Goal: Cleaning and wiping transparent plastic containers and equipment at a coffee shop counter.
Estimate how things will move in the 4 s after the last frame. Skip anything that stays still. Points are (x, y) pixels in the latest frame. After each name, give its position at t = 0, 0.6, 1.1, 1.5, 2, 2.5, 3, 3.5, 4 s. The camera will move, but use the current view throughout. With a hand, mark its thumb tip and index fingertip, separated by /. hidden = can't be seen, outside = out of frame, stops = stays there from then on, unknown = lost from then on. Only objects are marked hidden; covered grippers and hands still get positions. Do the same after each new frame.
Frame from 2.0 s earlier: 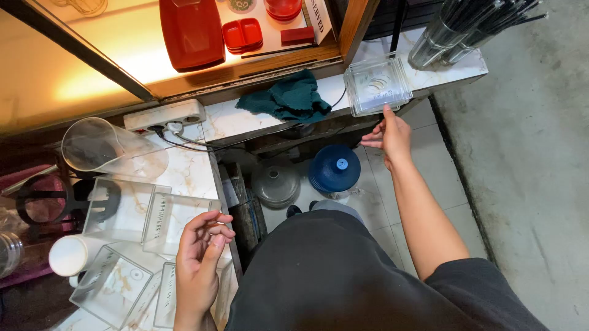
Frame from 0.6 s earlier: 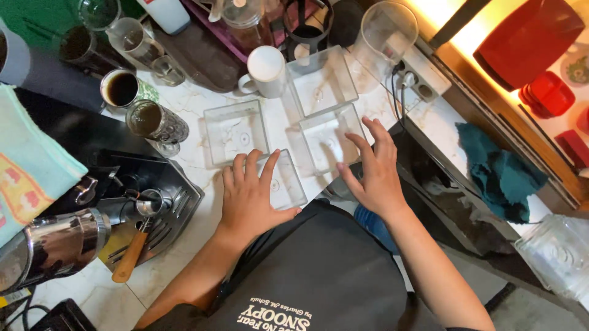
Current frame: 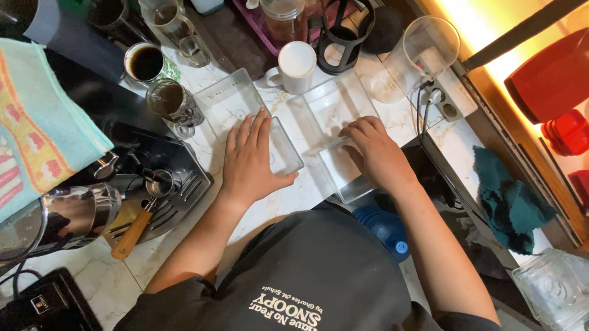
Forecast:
teal cleaning cloth: (509, 204) (509, 204) (509, 204) (509, 204) (509, 204) (509, 204) (481, 188) (398, 251) (432, 290)
white mug: (296, 67) (296, 67) (294, 64) (238, 29) (241, 25) (247, 40) stops
clear square plastic container: (228, 104) (229, 101) (245, 107) stops
clear square plastic container: (276, 152) (278, 160) (265, 157) stops
clear square plastic container: (335, 107) (316, 112) (323, 105) (314, 96) (306, 94) stops
clear square plastic container: (346, 170) (343, 169) (344, 166) (338, 156) (321, 136) (348, 142) (339, 144) (330, 145) (330, 145)
left hand: (292, 173)/(267, 115) (309, 133)/(283, 89) (308, 82)/(295, 49) (254, 6)/outside (259, 31)/outside (388, 199)/(394, 174) (405, 211)/(412, 197) (482, 299)/(474, 276) (470, 291)/(479, 283)
right hand: (348, 153)/(342, 132) (353, 143)/(330, 130) (361, 138)/(336, 125) (349, 127)/(327, 115) (341, 113)/(334, 89) (392, 148)/(391, 148) (522, 245)/(554, 233) outside/(463, 308) outside

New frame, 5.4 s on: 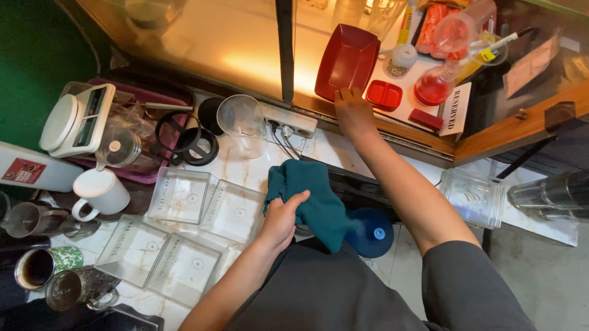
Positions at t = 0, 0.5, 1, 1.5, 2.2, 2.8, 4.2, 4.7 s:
teal cleaning cloth: (311, 200) (310, 197) (307, 190) (305, 183) (302, 185) (306, 184) (302, 178) (299, 178)
large red rectangular dish: (347, 63) (324, 65) (320, 64) (262, 42) (246, 31) stops
small red divided sauce dish: (384, 95) (384, 95) (384, 95) (384, 95) (384, 95) (372, 92) (275, 74) (235, 50)
left hand: (304, 194)/(309, 191) (309, 187)/(316, 184) (302, 181)/(306, 175) (302, 174)/(306, 170) (298, 176)/(301, 170) (304, 173)/(305, 162) (301, 168)/(303, 161) (297, 169)/(304, 166)
right hand: (342, 106)/(341, 99) (307, 104)/(318, 100) (334, 64)/(334, 69) (283, 45)/(288, 49) (280, 50)/(287, 45) (375, 109)/(377, 90) (285, 80)/(281, 74) (249, 50)/(242, 39)

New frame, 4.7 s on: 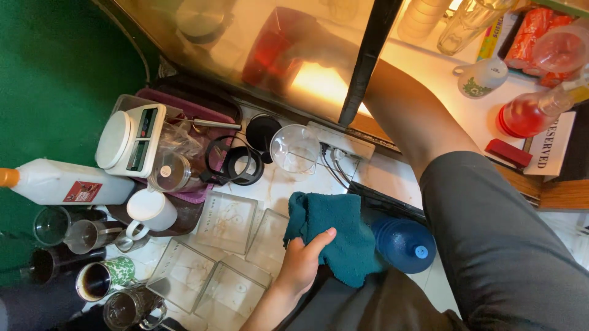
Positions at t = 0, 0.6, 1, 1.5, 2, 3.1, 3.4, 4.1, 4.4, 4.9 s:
teal cleaning cloth: (335, 234) (333, 224) (347, 226) (353, 238) (345, 235) (325, 225) (332, 227) (334, 229) (347, 228) (347, 234)
clear flask with red base: (528, 114) (528, 114) (528, 114) (531, 114) (508, 103) (280, 20) (288, 37) stops
small white cup with green print: (481, 77) (481, 77) (481, 77) (481, 77) (481, 77) (481, 77) (481, 77) (490, 87) (468, 77) (369, 36)
left hand: (333, 231)/(341, 223) (329, 225)/(333, 211) (341, 225)/(341, 207) (348, 235)/(349, 217) (341, 234)/(341, 212) (321, 224)/(325, 208) (326, 226)/(321, 203) (327, 226)/(323, 206) (338, 224)/(339, 208) (341, 230)/(341, 213)
right hand: (283, 63)/(276, 48) (314, 59)/(311, 48) (505, 146)/(541, 128) (484, 119)/(580, 94) (466, 110)/(554, 91) (274, 53)/outside (337, 74)/(357, 16) (454, 93)/(491, 67) (444, 98)/(466, 67) (366, 65)/(367, 27)

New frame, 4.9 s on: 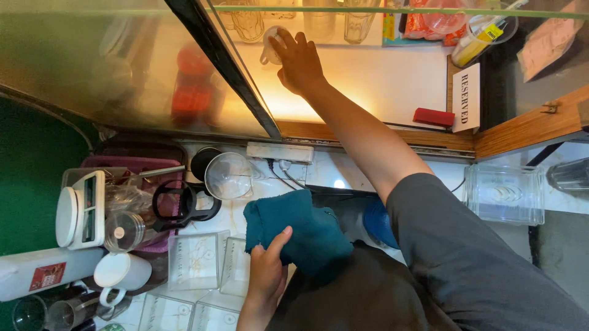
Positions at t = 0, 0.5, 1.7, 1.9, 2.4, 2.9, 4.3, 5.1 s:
teal cleaning cloth: (296, 232) (296, 232) (317, 241) (314, 242) (315, 248) (323, 258) (350, 283) (438, 312)
small white cup with green print: (275, 45) (284, 35) (280, 23) stops
red stapler: (433, 118) (433, 118) (463, 39) (468, 25) hidden hidden (509, 12) (509, 12)
black straw: (414, 127) (414, 127) (414, 127) (414, 127) (375, 143) (397, 156) hidden hidden
left hand: (288, 229)/(288, 213) (286, 229)/(285, 214) (308, 238)/(311, 221) (305, 239)/(308, 222) (307, 246)/(309, 227) (315, 258)/(316, 237) (342, 288)/(349, 267) (380, 279)/(387, 265)
right hand: (284, 71)/(271, 38) (290, 70)/(283, 20) outside/(498, 3) (494, 7)/(503, 8) (391, 130)/(388, 123) (410, 149)/(409, 142) (386, 291)/(371, 250) (458, 312)/(438, 275)

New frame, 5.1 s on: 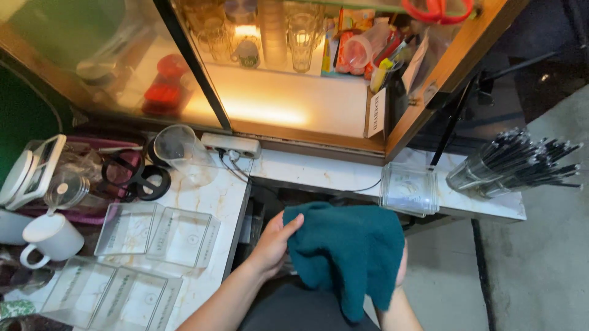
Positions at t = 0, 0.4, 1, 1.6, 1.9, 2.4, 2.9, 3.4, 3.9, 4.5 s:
teal cleaning cloth: (348, 253) (374, 249) (388, 268) (436, 259) (448, 277) (441, 233) (442, 235) (366, 177) (360, 170) (383, 186)
stack of clear plastic lids: (410, 190) (410, 190) (410, 190) (410, 190) (434, 181) (425, 186) (428, 194) (352, 143) stops
clear square plastic lid: hidden hidden hidden hidden hidden hidden hidden hidden (355, 124) (349, 108)
left hand: (300, 219)/(310, 215) (321, 208)/(309, 189) (366, 19)/outside (384, 190)/(386, 179) (422, 205)/(432, 175) (415, 211)/(437, 159) (413, 221)/(442, 162) (348, 165)/(367, 115) (349, 157)/(362, 107) (352, 147)/(348, 92)
right hand: (362, 251)/(352, 228) (331, 246)/(328, 219) (339, 255)/(323, 262) (390, 236)/(396, 225) (413, 238)/(422, 236) (418, 207)/(433, 215) (405, 203)/(423, 189) (353, 149)/(355, 134) (344, 146)/(348, 132) (352, 183)/(366, 169)

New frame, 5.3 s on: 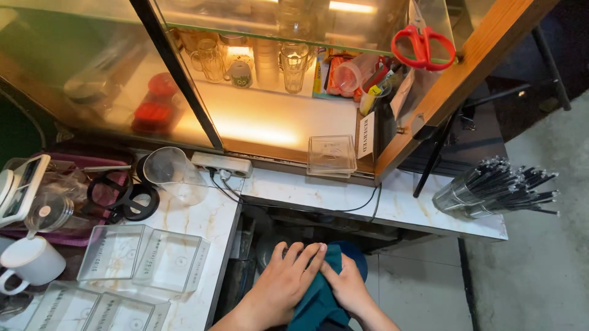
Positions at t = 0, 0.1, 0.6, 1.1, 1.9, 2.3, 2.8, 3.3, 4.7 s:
teal cleaning cloth: (319, 296) (324, 297) (294, 295) (303, 258) (272, 277) (265, 283) (259, 278) (277, 281) (281, 268)
clear square plastic lid: (305, 198) (302, 208) (285, 258) (280, 239) (266, 251) (267, 251) (257, 242) (253, 265) (274, 244)
left hand: (297, 292)/(323, 244) (301, 303)/(327, 249) (273, 279)/(296, 236) (263, 252)/(269, 240) (252, 246)/(254, 250) (245, 235)/(246, 242) (236, 224)/(240, 230) (253, 244)/(248, 247) (247, 244)/(274, 241)
right hand: (320, 261)/(317, 257) (322, 257)/(318, 253) (303, 258)/(301, 252) (311, 246)/(312, 239) (284, 253)/(283, 250) (284, 260)/(281, 258) (275, 264)/(272, 251) (284, 263)/(282, 254) (292, 253)/(306, 239)

